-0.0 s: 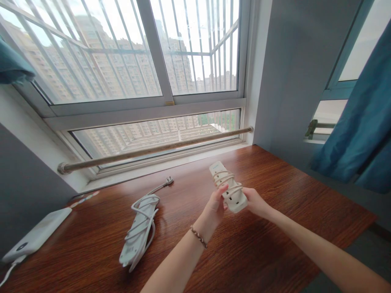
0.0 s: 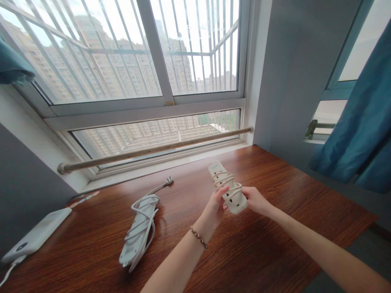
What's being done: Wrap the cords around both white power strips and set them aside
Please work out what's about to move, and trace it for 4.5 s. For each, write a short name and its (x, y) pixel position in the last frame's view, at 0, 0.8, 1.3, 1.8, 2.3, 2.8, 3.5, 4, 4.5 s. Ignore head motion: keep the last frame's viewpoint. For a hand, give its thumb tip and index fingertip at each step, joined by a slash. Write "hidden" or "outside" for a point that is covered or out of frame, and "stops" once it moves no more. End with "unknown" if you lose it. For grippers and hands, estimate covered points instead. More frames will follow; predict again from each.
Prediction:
cream-white power strip with cord: (227, 187) (254, 180) (267, 173) (277, 168) (275, 168) (266, 168) stops
white power strip with blue sockets and cord: (139, 230) (139, 230) (139, 230) (139, 230) (139, 230) (139, 230) (137, 230) (133, 228) (146, 189)
left hand: (227, 186)/(232, 185) (263, 185)/(262, 179) (253, 201)/(249, 198) (206, 226)/(208, 226) (192, 244)/(195, 243) (142, 247)/(145, 240) (148, 247)/(127, 235) (135, 246)/(124, 234) (125, 204)/(137, 197)
right hand: (238, 203)/(239, 202) (264, 193)/(263, 192) unknown

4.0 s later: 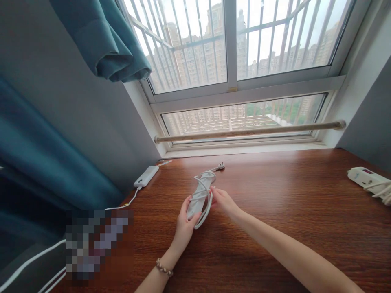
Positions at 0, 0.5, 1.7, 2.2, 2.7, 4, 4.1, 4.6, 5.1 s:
white power strip with blue sockets and cord: (200, 196) (214, 168) (229, 167) (241, 175) (201, 156) (214, 161) (211, 161) (232, 165) (250, 201)
left hand: (199, 210)/(191, 197) (198, 175)/(204, 172) (219, 177)/(223, 166) (225, 179)/(231, 177) (189, 165)/(192, 157) (198, 169)/(208, 164) (196, 168)/(206, 163) (204, 172)/(220, 168) (215, 186)/(229, 177)
right hand: (209, 190)/(208, 197) (240, 161)/(236, 165) (261, 162)/(253, 172) (273, 171)/(270, 170) (308, 182)/(308, 185) (268, 157)/(264, 159) (277, 153)/(273, 152) (242, 170)/(241, 161) (251, 165)/(240, 155)

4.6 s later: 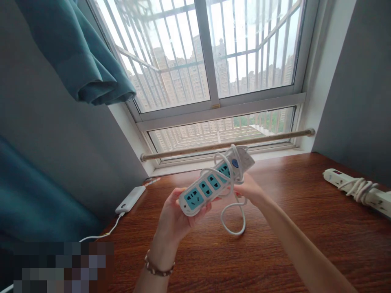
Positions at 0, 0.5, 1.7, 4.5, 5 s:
white power strip with blue sockets and cord: (215, 180) (234, 216) (235, 215) (146, 185) (165, 205)
left hand: (188, 191)/(205, 184) (199, 204)/(214, 192) (197, 200)/(215, 195) (136, 198)/(142, 197) (147, 194)/(151, 204)
right hand: (226, 184)/(225, 174) (234, 178)/(224, 169) unknown

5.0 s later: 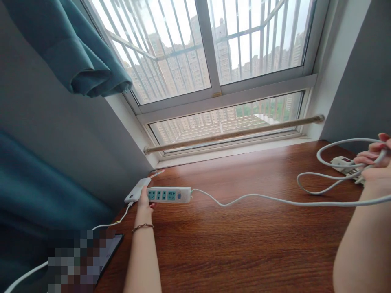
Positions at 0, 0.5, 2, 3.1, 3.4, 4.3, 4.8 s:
white power strip with blue sockets and cord: (169, 195) (190, 191) hidden (199, 164) (191, 167) (205, 166) (221, 185)
left hand: (152, 185)/(156, 194) (172, 182)/(176, 189) (184, 184)/(181, 178) (198, 176)/(189, 164) (185, 168)/(198, 170) (207, 179)/(198, 168) (213, 197)/(214, 180)
right hand: (389, 141)/(379, 139) (378, 146)/(379, 139) unknown

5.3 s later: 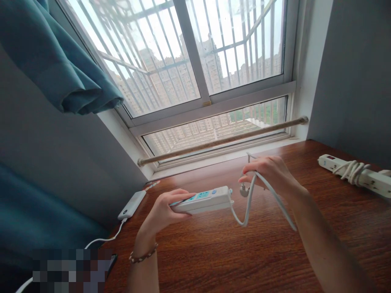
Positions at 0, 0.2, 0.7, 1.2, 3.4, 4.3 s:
white power strip with blue sockets and cord: (202, 201) (205, 197) (214, 214) (172, 178) (208, 184) (212, 199)
left hand: (192, 215)/(197, 197) (196, 213)/(199, 194) (193, 232)/(205, 208) unknown
right hand: (240, 179)/(247, 176) (238, 169)/(242, 166) (223, 186)/(224, 182) (232, 178)/(228, 183) (232, 177)/(234, 183) (229, 200)/(223, 188)

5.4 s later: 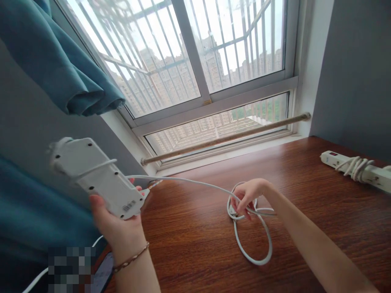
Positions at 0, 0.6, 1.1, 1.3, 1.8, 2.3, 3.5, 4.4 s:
white power strip with blue sockets and cord: (98, 177) (183, 172) (197, 175) (220, 197) (235, 219) (212, 188) (226, 191) (182, 172)
left hand: (101, 196)/(116, 180) (182, 183)/(174, 172) (193, 187)/(188, 177) (211, 207)/(214, 191) (217, 238)/(221, 208) (203, 205)/(198, 185) (215, 210)/(212, 186) (182, 183)/(170, 173)
right hand: (240, 212)/(239, 212) (251, 178)/(257, 183) unknown

